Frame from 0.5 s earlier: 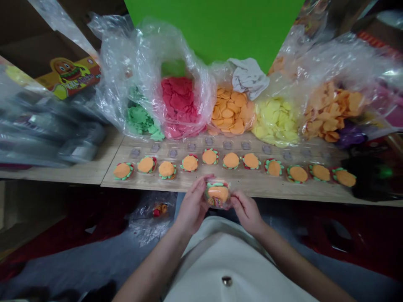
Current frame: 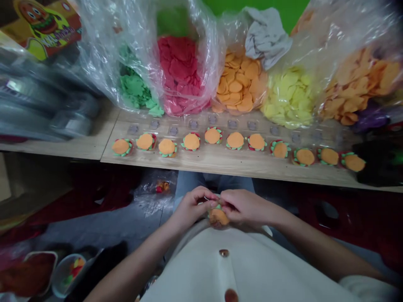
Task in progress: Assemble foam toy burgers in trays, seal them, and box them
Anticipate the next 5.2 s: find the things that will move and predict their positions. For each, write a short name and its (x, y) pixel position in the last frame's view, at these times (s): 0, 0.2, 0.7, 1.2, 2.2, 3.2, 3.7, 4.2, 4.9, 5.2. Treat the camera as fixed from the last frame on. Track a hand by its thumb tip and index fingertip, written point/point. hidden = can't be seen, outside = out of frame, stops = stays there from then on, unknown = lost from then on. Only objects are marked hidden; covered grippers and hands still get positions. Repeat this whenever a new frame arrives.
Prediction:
foam burger in clear clamshell tray: (219, 216) (220, 223) (230, 162) (267, 158) (290, 155) (250, 140) (240, 139) (237, 135) (98, 111) (117, 112)
left hand: (217, 205)/(218, 202) (220, 206)/(221, 209) (235, 160)/(231, 152) (277, 154)/(270, 145) (302, 154)/(295, 145) (253, 134)/(248, 126) (240, 133)/(237, 125) (238, 130)/(232, 123) (90, 104)/(92, 107) (99, 104)/(101, 107)
right hand: (227, 211)/(230, 211) (227, 215)/(229, 217) (248, 173)/(242, 181) (336, 170)/(328, 170) outside/(402, 183) (278, 160)/(285, 147) (259, 151)/(265, 130) (263, 153)/(259, 153) (196, 177)/(190, 174) (170, 149)/(167, 151)

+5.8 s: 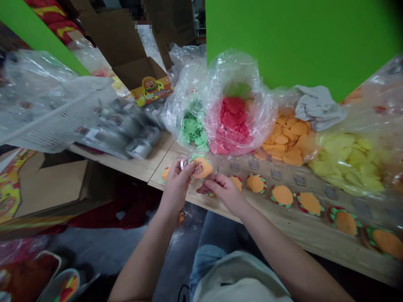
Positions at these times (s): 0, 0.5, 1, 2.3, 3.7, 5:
foam burger in clear clamshell tray: (201, 169) (170, 141) (166, 142) stops
foam burger in clear clamshell tray: (166, 174) (166, 174) (166, 174) (227, 208) (272, 291) outside
left hand: (190, 163)/(190, 160) (160, 132)/(161, 134) (160, 178)/(160, 182) (236, 222)/(225, 193) (269, 288)/(266, 272) (273, 288)/(271, 286)
right hand: (206, 184)/(201, 184) (222, 218)/(216, 219) (211, 230)/(206, 233) (249, 203)/(251, 212) (286, 279)/(292, 287) (298, 298)/outside

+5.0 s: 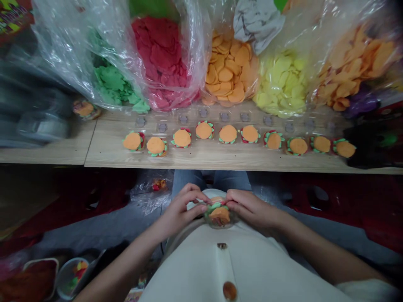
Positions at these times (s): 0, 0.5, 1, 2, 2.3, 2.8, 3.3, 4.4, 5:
foam burger in clear clamshell tray: (219, 215) (215, 213) (212, 194) (239, 151) (265, 143) (264, 136) (267, 135) (231, 123) (216, 128)
left hand: (209, 207)/(210, 205) (211, 230)/(214, 203) (216, 199)/(214, 178) (249, 147)/(243, 139) (289, 140)/(278, 131) (294, 131)/(286, 126) (299, 130)/(290, 126) (242, 115)/(235, 110) (211, 120)/(209, 114)
right hand: (228, 204)/(231, 210) (222, 204)/(227, 210) (224, 185)/(227, 192) (259, 160)/(253, 163) (275, 158)/(267, 157) outside (396, 165)/(383, 167) (270, 148)/(270, 141) (230, 137)/(228, 141)

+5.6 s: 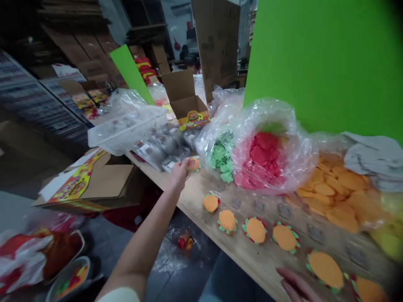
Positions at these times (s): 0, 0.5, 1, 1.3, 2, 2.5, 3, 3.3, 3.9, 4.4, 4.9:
foam burger in clear clamshell tray: (193, 164) (194, 156) stops
foam burger in clear clamshell tray: (211, 203) (211, 203) (207, 203) (201, 204) (205, 233) outside outside outside outside (300, 293) (301, 287)
left hand: (191, 160)/(193, 164) (190, 164)/(188, 165) (199, 203)/(198, 205) (194, 202)/(194, 205) (194, 227)/(196, 222) outside outside outside outside/(283, 292) outside/(282, 262) outside/(304, 273)
right hand: (287, 291)/(278, 278) (269, 260)/(261, 255) (224, 180)/(224, 180) (206, 219)/(199, 208) (220, 228)/(219, 231) outside outside outside outside outside outside

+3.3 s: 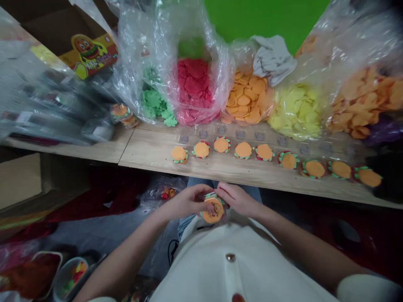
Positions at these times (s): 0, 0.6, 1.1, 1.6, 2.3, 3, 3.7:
foam burger in clear clamshell tray: (213, 209) (221, 182) (223, 167) (224, 164) (224, 176) (231, 229) (237, 217)
left hand: (214, 209)/(217, 196) (220, 181)/(213, 171) (223, 169)/(209, 155) (232, 164)/(223, 154) (215, 176)/(214, 173) (230, 215)/(229, 213) (224, 212)/(226, 207)
right hand: (217, 193)/(221, 200) (235, 171)/(236, 181) (240, 170)/(237, 177) (239, 166)/(235, 175) (239, 186)/(236, 194) (236, 218)/(243, 224) (243, 204)/(248, 214)

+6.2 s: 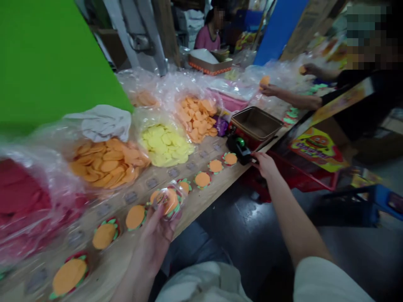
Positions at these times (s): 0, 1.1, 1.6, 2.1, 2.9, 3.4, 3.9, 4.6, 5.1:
foam burger in clear clamshell tray: (169, 201) (146, 213) (123, 225) (108, 230) (100, 236) outside outside stops
foam burger in clear clamshell tray: (69, 275) (69, 275) (69, 275) (69, 275) (69, 275) (69, 275) (69, 275) outside outside
left hand: (165, 206)/(167, 195) (128, 229)/(126, 217) (91, 254)/(91, 242) (72, 263)/(70, 251) (59, 271)/(53, 258) outside unknown

